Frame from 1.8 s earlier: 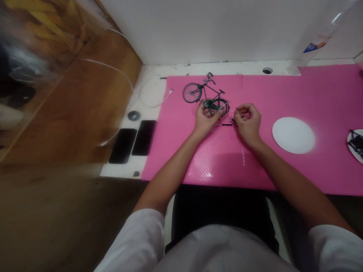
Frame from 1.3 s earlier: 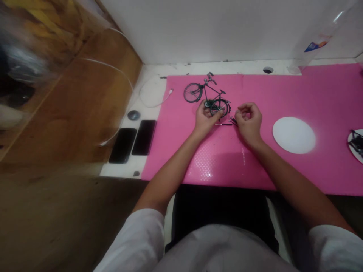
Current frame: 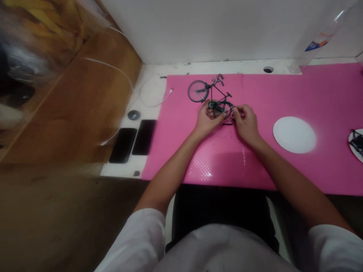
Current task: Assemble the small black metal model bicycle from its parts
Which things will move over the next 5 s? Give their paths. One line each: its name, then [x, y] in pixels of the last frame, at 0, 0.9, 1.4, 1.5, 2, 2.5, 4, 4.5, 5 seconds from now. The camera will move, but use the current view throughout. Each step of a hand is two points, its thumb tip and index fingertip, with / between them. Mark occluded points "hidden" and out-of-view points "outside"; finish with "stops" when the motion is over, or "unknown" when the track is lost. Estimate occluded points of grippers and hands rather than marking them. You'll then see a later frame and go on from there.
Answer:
right hand: [232, 107]/[232, 111] [231, 107]/[232, 112] [231, 108]/[236, 109] [229, 110]/[233, 109] [228, 117]/[224, 115] [227, 116]/[227, 115] [233, 138]/[234, 138] [231, 134]/[231, 135] [228, 116]/[227, 116]

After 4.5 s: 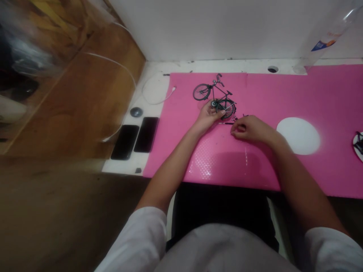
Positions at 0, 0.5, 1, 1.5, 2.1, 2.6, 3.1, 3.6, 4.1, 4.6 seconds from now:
small black metal model bicycle: [217, 96] [220, 98] [221, 99] [221, 99] [223, 100] [218, 97] [211, 93] [211, 93] [214, 94] [214, 94]
small black screwdriver: [229, 124] [229, 124] [229, 124] [229, 124] [229, 124] [229, 124] [227, 122] [234, 110] stops
right hand: [233, 134]/[233, 135] [232, 115]/[231, 115] [231, 115]/[231, 116] [233, 115]/[231, 115] [233, 117]/[232, 116] [232, 114]/[233, 112] [227, 121]/[228, 123] [233, 111]/[231, 111] stops

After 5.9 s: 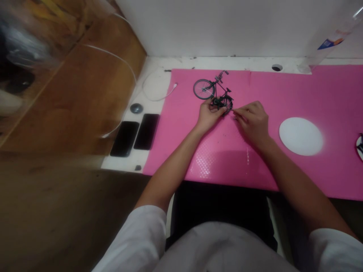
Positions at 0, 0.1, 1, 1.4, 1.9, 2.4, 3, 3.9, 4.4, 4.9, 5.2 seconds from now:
right hand: [234, 112]/[230, 112] [234, 112]/[230, 113] [234, 112]/[238, 112] [233, 111]/[239, 116] [233, 111]/[238, 115] [233, 112]/[237, 113] [233, 117]/[235, 113] [233, 113]/[236, 118] stops

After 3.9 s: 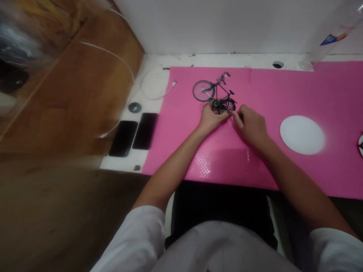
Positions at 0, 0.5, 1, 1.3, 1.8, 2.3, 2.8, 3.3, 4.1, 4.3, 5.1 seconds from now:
small black metal model bicycle: [218, 94] [217, 95] [218, 96] [218, 95] [217, 94] [217, 94] [221, 95] [229, 95] [222, 91] stops
small black screwdriver: [238, 114] [238, 114] [238, 114] [238, 114] [243, 113] [255, 101] [259, 103] [258, 105] [241, 114] [233, 120] [230, 122]
left hand: [229, 112]/[224, 103] [227, 112]/[223, 103] [229, 112]/[224, 103] [229, 113]/[224, 103] [228, 111]/[222, 102] [228, 110]/[223, 102] [231, 113]/[227, 103] [232, 101]/[234, 104] [229, 100]/[226, 100] [226, 98]/[221, 96] [228, 102]/[223, 100]
right hand: [232, 112]/[236, 117] [233, 115]/[235, 114] [232, 113]/[237, 115] [233, 113]/[236, 115] [236, 108]/[238, 120] [247, 100]/[243, 104] [240, 103]/[247, 103] [245, 103]/[246, 106] [229, 117]/[236, 119] [225, 130]/[232, 127] [225, 131]/[231, 128]

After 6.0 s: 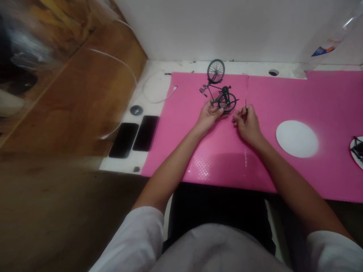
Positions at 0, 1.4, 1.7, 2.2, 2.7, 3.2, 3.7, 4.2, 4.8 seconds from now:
small black screwdriver: [246, 109] [245, 109] [245, 110] [247, 109] [254, 106] [255, 109] [254, 109] stops
left hand: [228, 107]/[221, 100] [228, 108]/[221, 99] [227, 109]/[221, 100] [231, 117]/[223, 100] [231, 116]/[223, 99] [232, 118]/[225, 102] [233, 117]/[225, 103] [234, 117]/[226, 103] [235, 118]/[227, 107]
right hand: [233, 114]/[243, 115] [233, 116]/[241, 115] [232, 116]/[241, 115] [232, 116]/[242, 114] [234, 111]/[246, 110] [233, 112]/[250, 111] [233, 113]/[252, 113] stops

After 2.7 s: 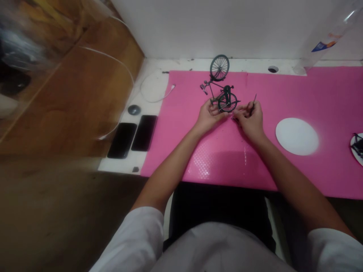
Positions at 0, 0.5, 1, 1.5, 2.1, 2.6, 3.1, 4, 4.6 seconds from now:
small black metal model bicycle: [220, 87] [224, 89] [223, 89] [224, 89] [222, 92] [222, 92] [225, 95] stops
left hand: [230, 114]/[221, 97] [232, 117]/[224, 100] [233, 115]/[224, 101] [233, 115]/[225, 101] [234, 116]/[226, 105] stops

